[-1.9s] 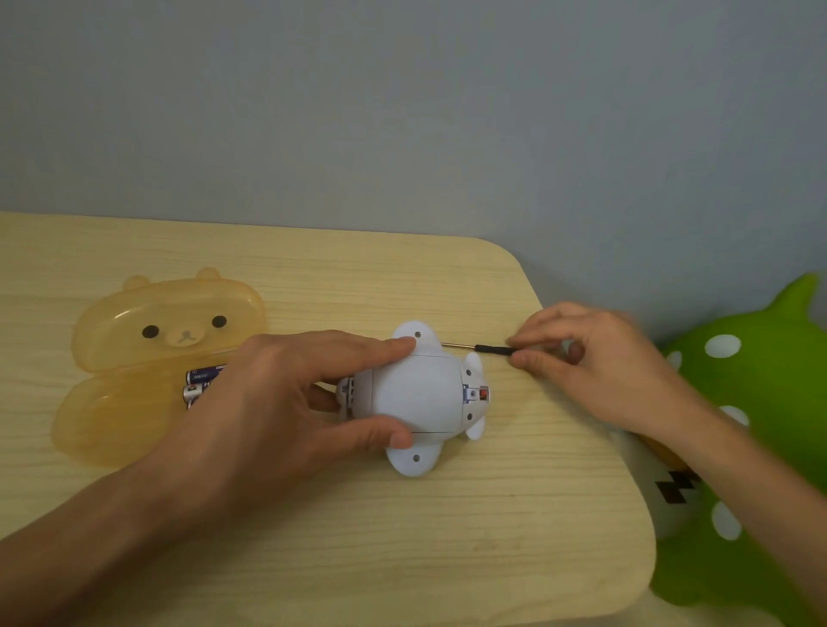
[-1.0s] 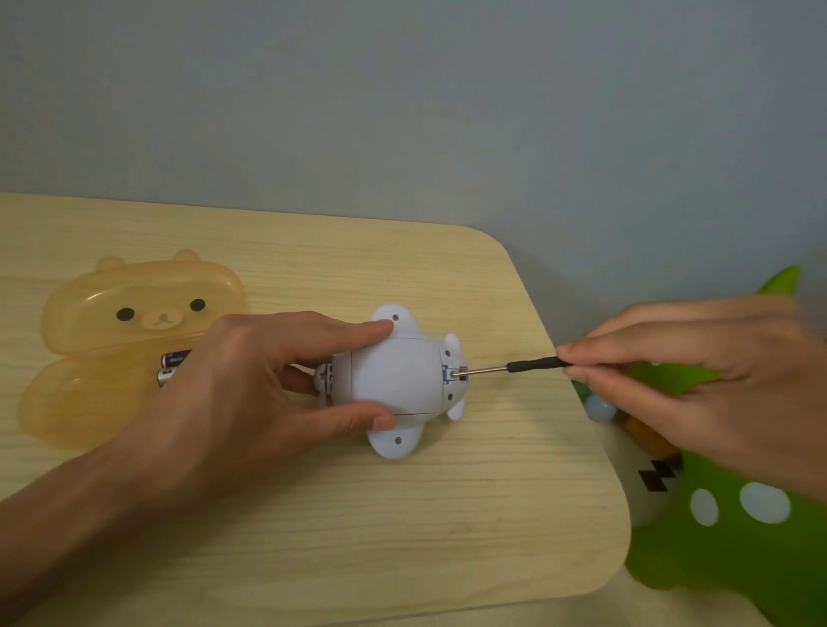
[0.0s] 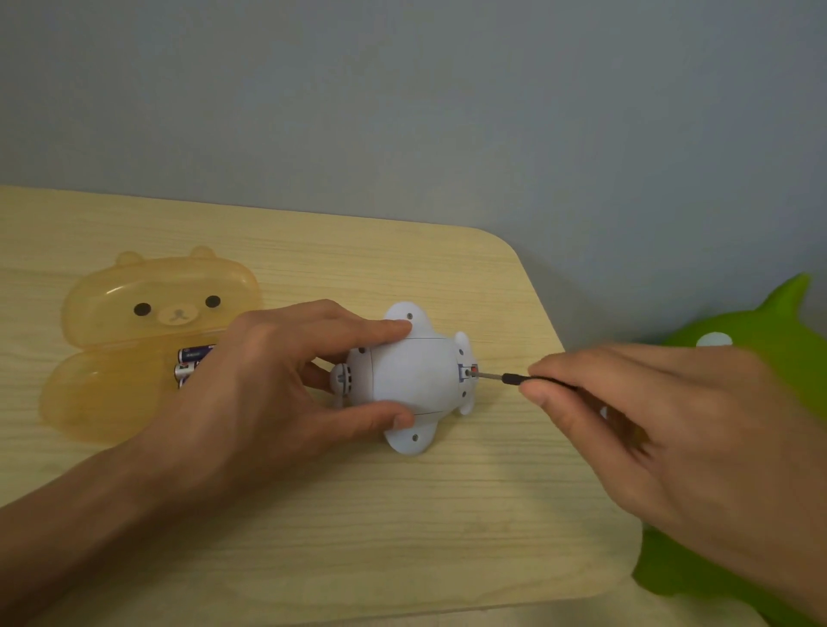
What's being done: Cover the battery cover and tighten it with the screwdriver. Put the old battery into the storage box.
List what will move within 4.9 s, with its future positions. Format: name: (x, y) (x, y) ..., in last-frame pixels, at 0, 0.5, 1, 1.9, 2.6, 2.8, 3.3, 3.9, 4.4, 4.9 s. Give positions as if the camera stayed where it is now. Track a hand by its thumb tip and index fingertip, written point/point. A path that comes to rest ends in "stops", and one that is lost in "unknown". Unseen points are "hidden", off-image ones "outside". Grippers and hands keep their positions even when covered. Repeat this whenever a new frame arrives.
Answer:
small black-handled screwdriver: (519, 380) (519, 378) (525, 373) (504, 346) stops
translucent yellow bear-face storage box: (149, 344) (149, 344) (149, 344) (149, 344) (149, 344) (197, 336) (261, 287) (270, 294) (270, 296) (278, 296)
left hand: (408, 420)/(407, 323) (403, 419)/(405, 325) (401, 418)/(403, 326) (407, 411)/(406, 303) (138, 332)/(142, 277) (185, 313)/(181, 268) (244, 282)/(254, 244) (263, 314)/(270, 257) (277, 313)/(280, 250) (274, 325)/(285, 257)
right hand: (542, 386)/(550, 402) (529, 380)/(560, 401) (538, 376)/(542, 378) (509, 351)/(503, 341) (341, 259)/(338, 242) (321, 258)/(318, 247) (328, 258)/(323, 244) (330, 318)/(320, 263) (430, 284)/(412, 230) (496, 338)/(489, 313)

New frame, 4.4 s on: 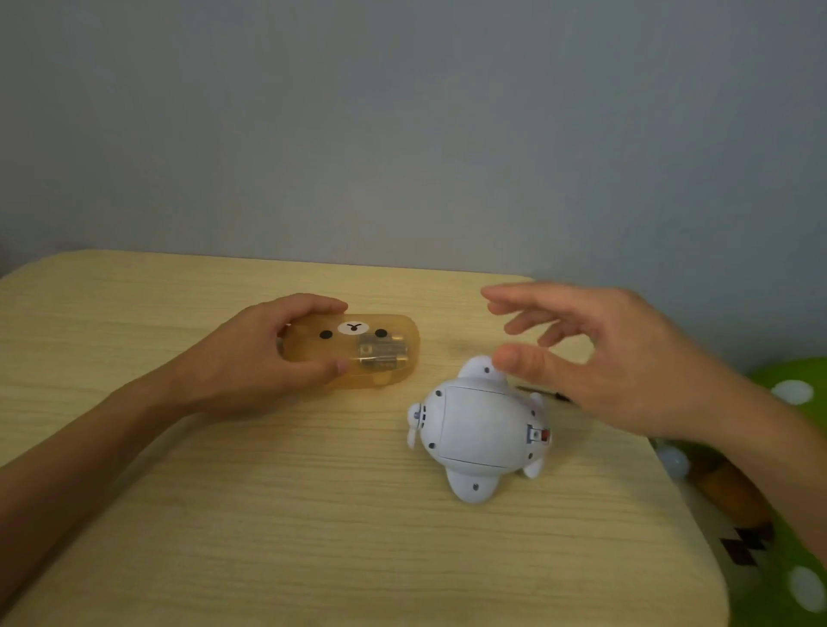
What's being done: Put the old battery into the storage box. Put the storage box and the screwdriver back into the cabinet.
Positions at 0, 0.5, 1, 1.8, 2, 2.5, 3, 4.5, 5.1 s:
small black-handled screwdriver: (560, 396) (560, 396) (546, 302) hidden hidden hidden hidden hidden hidden
translucent yellow bear-face storage box: (350, 350) (352, 349) (352, 290) hidden hidden hidden hidden hidden hidden
left hand: (350, 363)/(350, 305) (344, 373)/(354, 310) (354, 337)/(349, 270) unknown
right hand: (500, 345)/(475, 291) (555, 388)/(544, 362) (540, 315)/(536, 312) unknown

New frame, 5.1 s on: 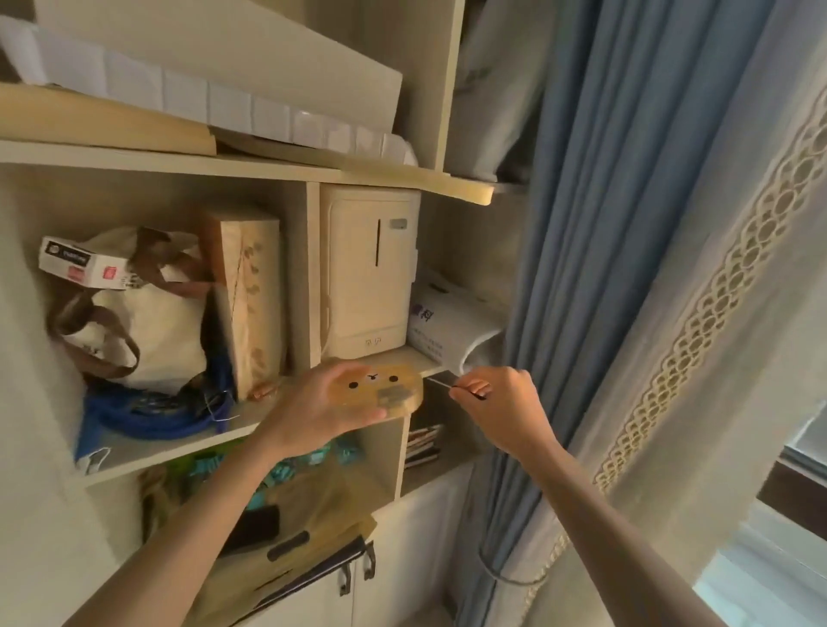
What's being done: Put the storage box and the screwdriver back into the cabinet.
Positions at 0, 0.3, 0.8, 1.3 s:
small black-handled screwdriver: (457, 389) (435, 347) (389, 368) (434, 348)
translucent yellow bear-face storage box: (375, 390) (380, 357) (365, 367) (400, 352)
left hand: (387, 411)/(373, 363) (393, 370)/(371, 337) (372, 375)/(352, 351) (384, 345)/(356, 325)
right hand: (454, 385)/(452, 382) (436, 346)/(435, 355) (398, 370)/(394, 372) (418, 339)/(409, 322)

